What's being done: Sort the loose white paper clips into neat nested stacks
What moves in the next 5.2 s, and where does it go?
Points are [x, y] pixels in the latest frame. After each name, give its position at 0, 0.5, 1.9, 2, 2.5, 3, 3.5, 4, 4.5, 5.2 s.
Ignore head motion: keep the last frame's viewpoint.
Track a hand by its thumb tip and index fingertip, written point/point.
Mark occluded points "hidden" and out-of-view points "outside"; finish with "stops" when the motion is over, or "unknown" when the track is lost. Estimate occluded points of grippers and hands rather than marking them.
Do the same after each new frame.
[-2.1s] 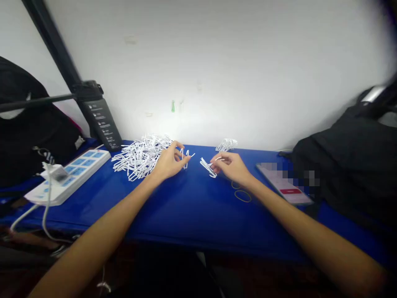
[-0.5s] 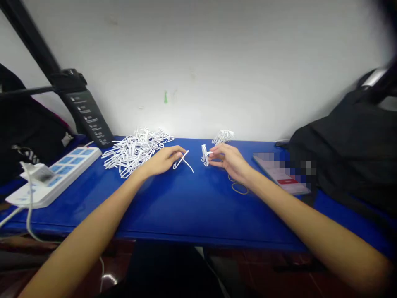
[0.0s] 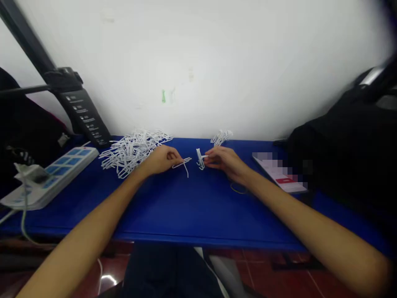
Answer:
nested stack of white clips: [200, 159] [199, 157] [197, 160] [197, 160] [195, 160] stops
left hand: [185, 161]/[182, 164] [186, 160]/[191, 155] [198, 167]/[193, 164] [197, 167]/[190, 165] [190, 174]/[186, 162] [197, 172]/[194, 162] [198, 171]/[195, 160] [198, 171]/[194, 163] stops
right hand: [209, 156]/[208, 154] [209, 158]/[208, 154] [204, 164]/[203, 164] [206, 163]/[204, 162] [208, 164]/[204, 163] [204, 163]/[197, 162] [202, 167]/[197, 166] [203, 165]/[197, 164] [203, 165]/[197, 164] [204, 166]/[193, 167]

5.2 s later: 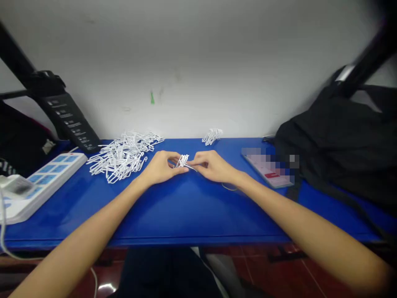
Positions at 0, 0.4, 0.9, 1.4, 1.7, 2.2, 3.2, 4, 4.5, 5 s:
nested stack of white clips: [183, 161] [179, 159] [176, 159] [183, 163] [185, 162] [191, 162] [198, 160] [191, 163] stops
left hand: [190, 171]/[186, 166] [185, 168]/[183, 161] [183, 168]/[178, 162] [188, 177]/[186, 156] [185, 172]/[189, 162] [170, 151]/[170, 148] [172, 156]/[173, 156] [187, 163]/[189, 163] [187, 163]/[188, 163] [151, 148]/[155, 149]
right hand: [194, 166]/[184, 167] [216, 150]/[205, 148] [217, 173]/[218, 173] [195, 168]/[189, 163] [193, 172]/[187, 169] [196, 167]/[198, 170] [202, 163]/[204, 167] [196, 167]/[195, 171] [195, 167]/[197, 171] [197, 166]/[203, 171]

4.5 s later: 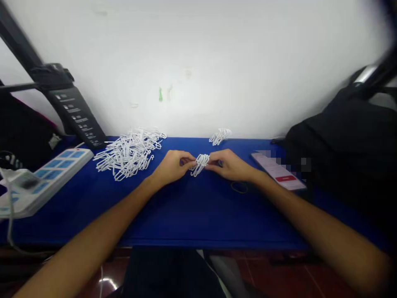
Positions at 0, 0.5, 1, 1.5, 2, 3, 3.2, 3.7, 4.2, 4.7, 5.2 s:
white hooked clip: hidden hidden hidden [154, 133] [140, 112] [180, 166] [181, 168] [181, 165] [192, 167] stops
left hand: [195, 162]/[196, 162] [158, 146]/[162, 147] [153, 130]/[154, 130] [155, 132]/[155, 132] [138, 115]/[136, 115] [181, 158]/[181, 162] [183, 160]/[184, 163] [192, 169]/[190, 156] [204, 175]/[197, 166] [202, 177]/[197, 168] [201, 176]/[199, 165]
right hand: [204, 167]/[206, 171] [206, 166]/[211, 172] [206, 166]/[209, 172] [207, 167]/[210, 173] [207, 167]/[212, 174] [208, 166]/[211, 172] [212, 163]/[214, 169] [209, 164]/[211, 170] [207, 170]/[209, 175] [207, 173]/[206, 176] [205, 174]/[205, 175]

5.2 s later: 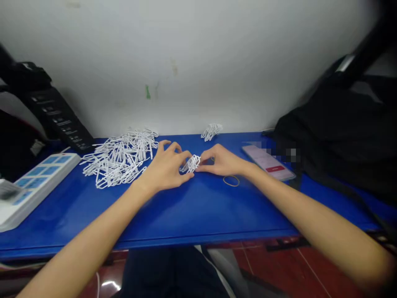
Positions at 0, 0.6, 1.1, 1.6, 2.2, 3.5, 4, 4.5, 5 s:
white hooked clip: [185, 166] [174, 163] [182, 162] [185, 162] [184, 162] hidden hidden hidden hidden
left hand: [193, 174]/[191, 162] [182, 176]/[178, 151] [187, 176]/[185, 164] [193, 172]/[191, 165] [189, 171]/[189, 164] [195, 171]/[190, 166] [198, 174]/[196, 160] [176, 151]/[171, 147] [148, 144]/[144, 148]

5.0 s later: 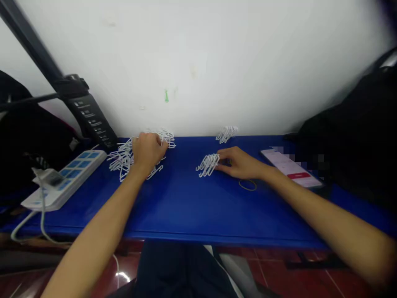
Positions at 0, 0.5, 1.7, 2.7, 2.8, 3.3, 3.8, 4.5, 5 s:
white hooked clip: hidden hidden [161, 130] [144, 128] [143, 128] [147, 120] [184, 173] [197, 168] [197, 167]
left hand: [165, 143]/[162, 147] [154, 127]/[152, 132] [157, 122]/[159, 120] [148, 129]/[146, 122] [148, 131]/[146, 123] [150, 120]/[147, 115] [190, 169]/[191, 170] [203, 167]/[205, 159] [202, 162]/[201, 159]

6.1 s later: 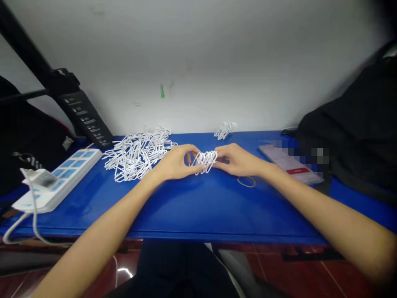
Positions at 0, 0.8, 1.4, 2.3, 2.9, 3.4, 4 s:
white hooked clip: hidden hidden hidden hidden hidden [142, 129] [177, 138]
left hand: [206, 169]/[201, 157] [209, 170]/[203, 159] [210, 171]/[207, 161] [206, 173]/[197, 162] [162, 138]/[159, 131] [149, 133]/[144, 132] [180, 147]/[180, 132]

